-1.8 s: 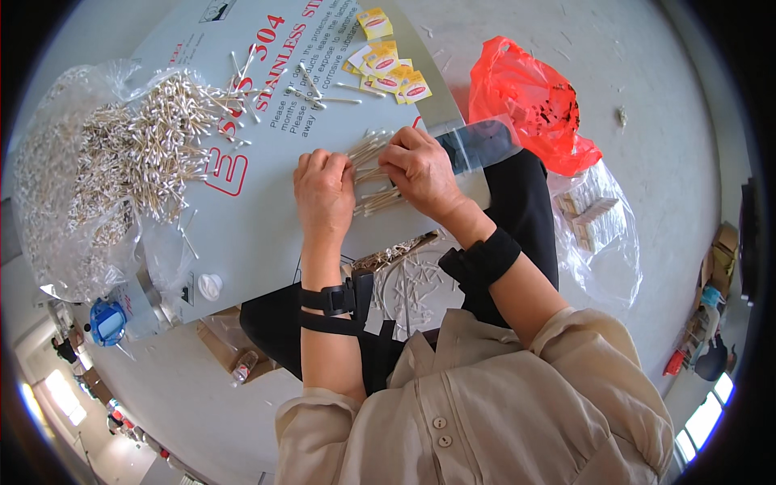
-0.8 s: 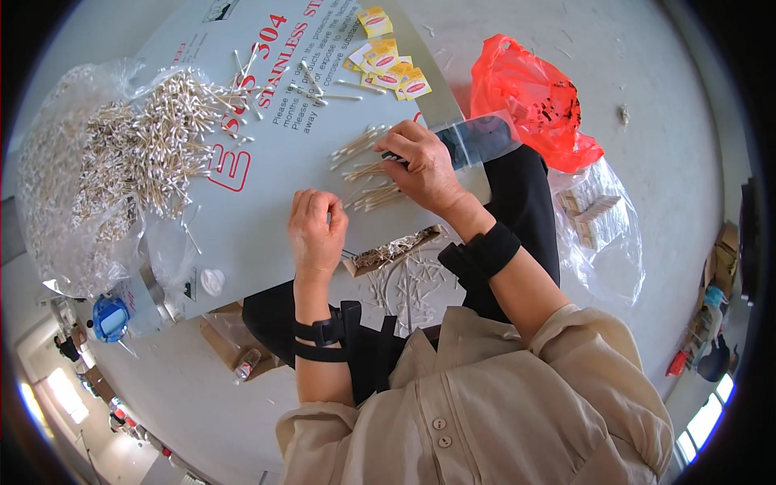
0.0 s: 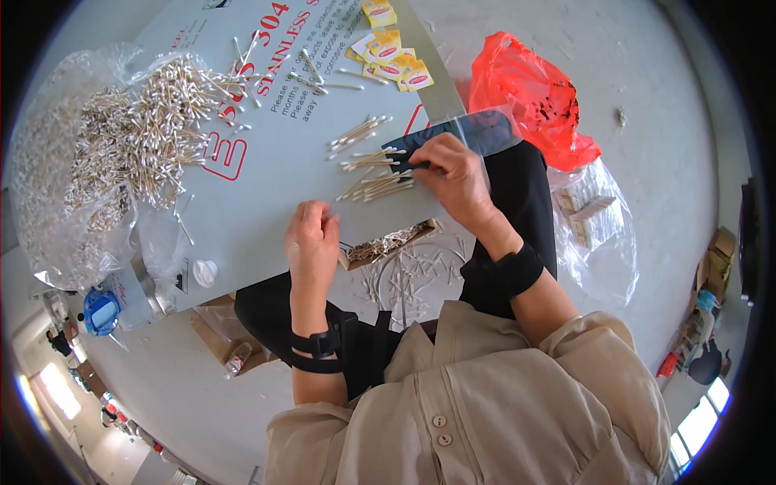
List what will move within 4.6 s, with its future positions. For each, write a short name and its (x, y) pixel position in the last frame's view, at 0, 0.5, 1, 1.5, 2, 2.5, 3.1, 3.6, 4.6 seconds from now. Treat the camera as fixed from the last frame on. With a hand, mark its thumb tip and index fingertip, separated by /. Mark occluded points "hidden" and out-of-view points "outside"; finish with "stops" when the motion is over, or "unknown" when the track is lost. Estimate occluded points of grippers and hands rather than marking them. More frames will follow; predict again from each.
left hand: (335, 219)/(331, 216) (348, 189)/(342, 182) (379, 208)/(371, 190) (411, 188)/(358, 144) (403, 185)/(358, 144) (366, 178)/(354, 155) (357, 159)/(357, 160) (348, 168)/(348, 159) (328, 173)/(304, 152)
right hand: (417, 172)/(417, 159) (405, 178)/(403, 171) (404, 171)/(402, 164) (419, 147)/(422, 140) (397, 163)/(393, 152) (409, 168)/(409, 151) (401, 163)/(399, 157) (403, 163)/(399, 154) (406, 121)/(396, 102)

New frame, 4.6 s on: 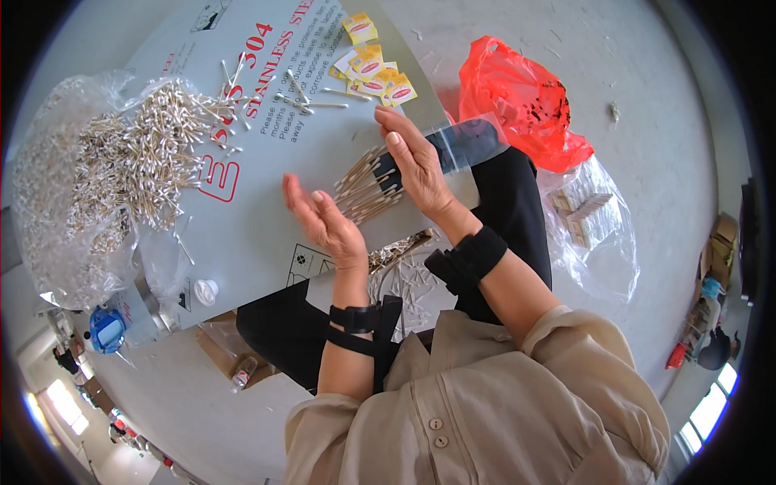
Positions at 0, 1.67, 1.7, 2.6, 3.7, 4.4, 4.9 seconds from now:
bunch of cotton swabs: (365, 188) (377, 184) (378, 183) (380, 165) (379, 176) stops
left hand: (317, 192)/(294, 173) (360, 180)/(342, 152) (365, 184)/(343, 154) (383, 174)/(347, 143) (352, 166)/(354, 157) (406, 204)/(367, 162) (410, 203)/(366, 163)
right hand: (390, 137)/(379, 118) (408, 138)/(387, 129) (410, 139)/(389, 129) (395, 127)/(376, 118) (424, 122)/(397, 114) (393, 149)/(386, 142) (377, 154)/(382, 150)

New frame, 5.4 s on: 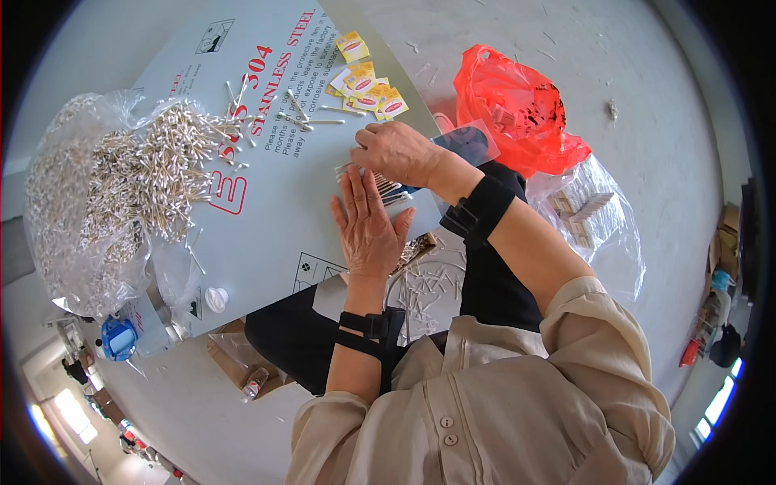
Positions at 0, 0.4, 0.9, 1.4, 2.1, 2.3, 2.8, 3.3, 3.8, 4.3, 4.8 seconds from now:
bunch of cotton swabs: (377, 187) (378, 188) (380, 185) (384, 183) (390, 181) (384, 184) (383, 182) (391, 177) (381, 179) stops
left hand: (410, 209)/(365, 172) (409, 209)/(366, 171) (397, 202)/(354, 171) (348, 176)/(338, 156) (402, 197)/(357, 163) (344, 186)/(319, 164) (333, 182)/(322, 156) (388, 192)/(357, 155) (365, 210)/(363, 197) (369, 205)/(369, 201) (368, 204)/(370, 203)
right hand: (371, 162)/(370, 157) (377, 160)/(380, 157) (382, 132)/(382, 133) (403, 149)/(391, 133) (429, 146)/(408, 133) (416, 143)/(397, 128) (411, 145)/(393, 129) (440, 136)/(422, 127) (402, 202)/(404, 199) stops

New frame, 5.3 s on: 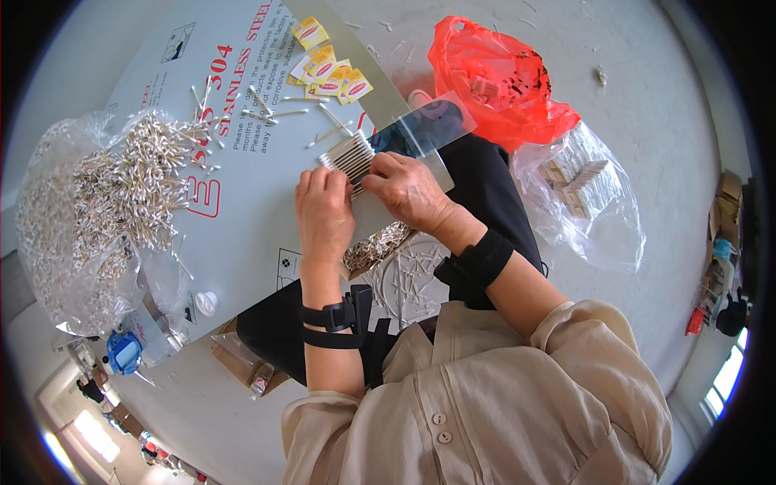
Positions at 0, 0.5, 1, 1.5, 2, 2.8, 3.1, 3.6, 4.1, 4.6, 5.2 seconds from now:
bunch of cotton swabs: (350, 162) (357, 160) (355, 169) (363, 167) (359, 168) (362, 165) (364, 165) (359, 166) (372, 159) (359, 166) (378, 157)
left hand: (342, 188)/(343, 186) (364, 177)/(341, 140) (315, 166)/(300, 147) (334, 135)/(337, 113) (321, 161)/(298, 140) (383, 195)/(331, 156) (366, 193)/(335, 166) (340, 186)/(338, 178) (354, 187)/(295, 163) (362, 208)/(305, 183) (313, 198)/(275, 176)
right hand: (377, 192)/(374, 188) (396, 159)/(395, 147) (380, 124)/(365, 107) (398, 119)/(375, 107) (387, 128)/(370, 113) (437, 139)/(421, 136) (407, 181)/(407, 176) (401, 216)/(402, 204) (401, 212)/(394, 173) (396, 215)/(382, 166) (392, 136)/(385, 102)

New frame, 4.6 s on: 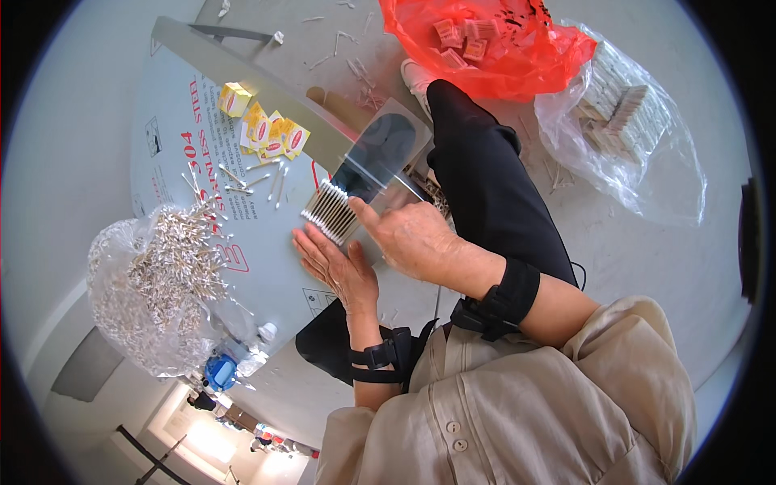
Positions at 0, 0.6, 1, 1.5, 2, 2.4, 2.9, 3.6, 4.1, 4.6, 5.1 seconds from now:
bunch of cotton swabs: (332, 212) (331, 216) (328, 218) (334, 212) (344, 200) (341, 198) (347, 198) stops
left hand: (357, 239)/(304, 226) (304, 253)/(274, 232) (282, 242)/(272, 212) (288, 246)/(269, 220) (391, 226)/(325, 201) unknown
right hand: (389, 240)/(361, 196) (335, 192)/(320, 151) (323, 180)/(310, 156) (334, 164)/(323, 147) (378, 195)/(374, 194) (382, 199)/(379, 197) (379, 196)/(373, 193) (371, 192)/(365, 191) (370, 191)/(365, 190) (365, 186)/(357, 184) (351, 176)/(342, 175)

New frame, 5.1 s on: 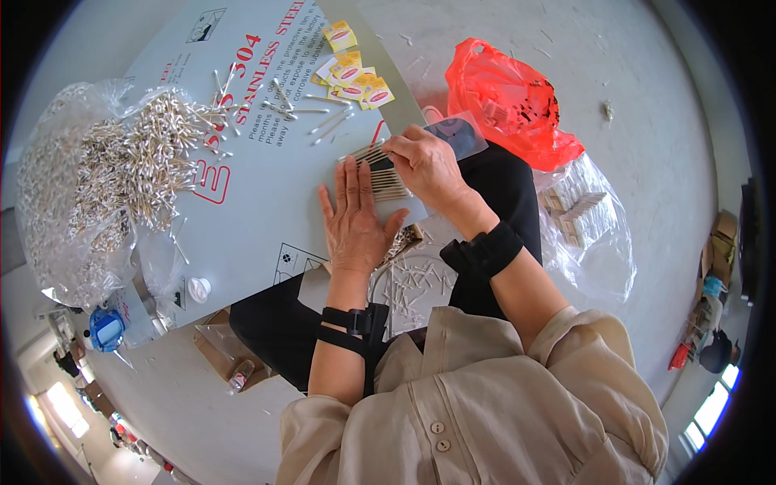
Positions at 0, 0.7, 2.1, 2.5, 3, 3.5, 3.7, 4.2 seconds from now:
bunch of cotton swabs: (378, 173) hidden hidden (401, 159) (403, 157) (408, 155) (409, 155) (414, 152)
flat dark scoop plate: (444, 138) (444, 138) (419, 147) (413, 152) stops
small clear zip bag: (458, 135) (458, 135) (461, 128) (464, 126) (445, 140) (432, 142) (431, 144) (459, 136)
right hand: (397, 152)/(389, 149) (365, 134)/(367, 130) (428, 158)/(429, 138) (428, 155)/(430, 152) (429, 148)/(434, 139) (431, 152)/(438, 147) (431, 151)/(437, 146) (464, 154)/(462, 163)

